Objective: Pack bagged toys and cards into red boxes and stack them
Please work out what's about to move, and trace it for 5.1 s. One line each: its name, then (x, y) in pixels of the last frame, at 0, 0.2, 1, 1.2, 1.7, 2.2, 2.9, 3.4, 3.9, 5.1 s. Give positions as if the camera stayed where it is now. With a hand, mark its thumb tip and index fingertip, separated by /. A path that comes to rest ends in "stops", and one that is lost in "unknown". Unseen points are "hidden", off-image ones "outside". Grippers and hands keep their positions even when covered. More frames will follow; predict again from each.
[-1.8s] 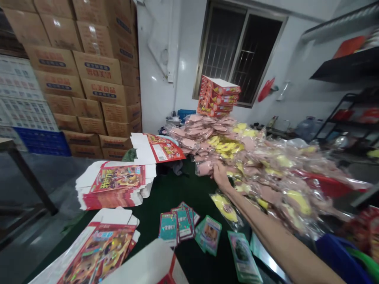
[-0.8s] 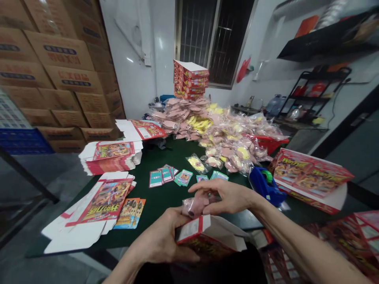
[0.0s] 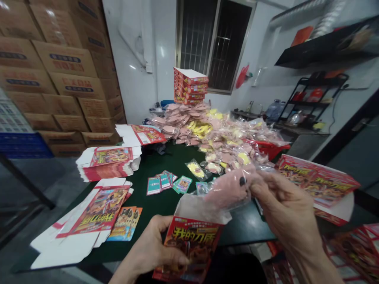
red printed toy box: (191, 243) (196, 240) (177, 214) (174, 213) (163, 217) (162, 220) (161, 224) (160, 225) (162, 224) (184, 216)
pink toy in clear bag: (231, 188) (239, 192) hidden hidden hidden hidden (160, 226) (160, 226) (161, 226) hidden
teal trading card: (203, 191) (203, 191) (203, 191) (203, 191) (203, 191) (203, 191) (203, 191) (203, 191) (203, 190) (186, 201)
left hand: (192, 266)/(198, 236) (191, 271)/(201, 237) (181, 228)/(182, 212) (179, 230)/(178, 215) (163, 223)/(157, 222) unknown
right hand: (247, 188)/(249, 179) (248, 194)/(246, 183) (192, 204)/(180, 200) (178, 214)/(174, 208) (220, 193)/(219, 186) (222, 188)/(221, 193) (217, 184)/(212, 183) (204, 199)/(206, 196) (206, 195)/(206, 202) (209, 199)/(209, 190)

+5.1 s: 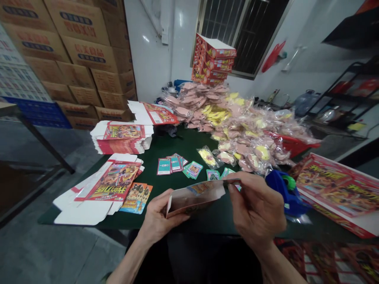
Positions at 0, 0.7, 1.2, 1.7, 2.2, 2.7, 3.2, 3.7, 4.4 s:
red printed toy box: (195, 200) (195, 201) (187, 199) (193, 192) (192, 198) (189, 203) stops
left hand: (187, 215)/(185, 204) (188, 215)/(186, 201) (185, 213)/(177, 185) (175, 199)/(175, 188) (174, 189)/(177, 187) (169, 192)/(176, 192) (177, 193)/(181, 185) (176, 195)/(181, 193) (180, 200)/(180, 195)
right hand: (232, 190)/(243, 181) (229, 193)/(222, 182) (200, 209)/(195, 191) (208, 199)/(218, 184) (216, 194)/(212, 190) (214, 205)/(206, 195) (210, 200)/(205, 192) (208, 204)/(202, 195) (204, 208)/(203, 199)

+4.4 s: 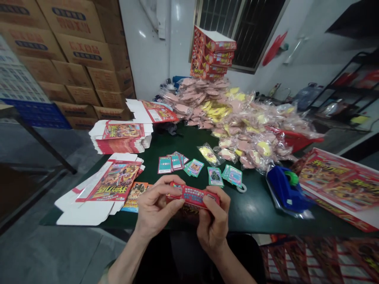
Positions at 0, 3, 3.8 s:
red printed toy box: (192, 201) (202, 195) (204, 197)
left hand: (182, 199)/(182, 195) (199, 192)/(194, 187) (200, 200)/(198, 189)
right hand: (206, 207)/(205, 198) (312, 197)/(314, 197) (215, 197)/(211, 215)

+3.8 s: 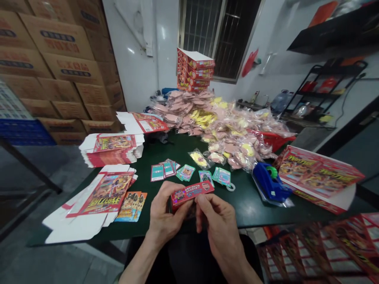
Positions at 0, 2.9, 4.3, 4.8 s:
red printed toy box: (105, 193) (99, 192) (145, 199) (160, 192)
left hand: (189, 200)/(185, 189) (114, 208)/(117, 201) (152, 212)/(132, 194) (157, 190)/(158, 183)

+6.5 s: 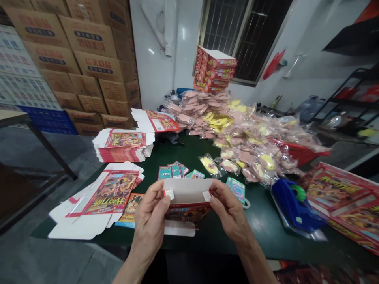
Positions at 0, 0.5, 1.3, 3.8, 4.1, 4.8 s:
red printed toy box: (187, 207) (189, 212) (190, 217) hidden (188, 208) (187, 213)
left hand: (167, 196)/(166, 183) (164, 211)/(177, 208) (175, 216)/(192, 208) unknown
right hand: (211, 199)/(209, 184) (211, 210)/(209, 203) (211, 210)/(200, 200) (307, 212)/(307, 212) (311, 233)/(308, 238) (195, 213)/(191, 234)

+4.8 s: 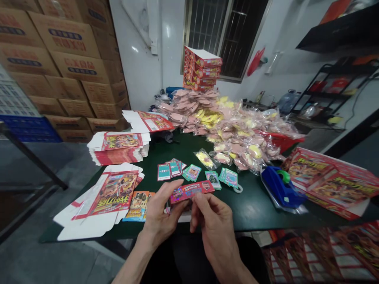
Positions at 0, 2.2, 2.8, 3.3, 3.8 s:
red printed toy box: (189, 196) hidden (200, 219) (204, 218) (202, 197)
yellow toy in clear bag: (205, 159) (212, 147) (233, 181) (221, 192) (212, 184)
right hand: (197, 194)/(195, 212) (214, 148)/(219, 147) (254, 179)/(243, 173) (233, 194)/(220, 179) (230, 190)/(221, 166)

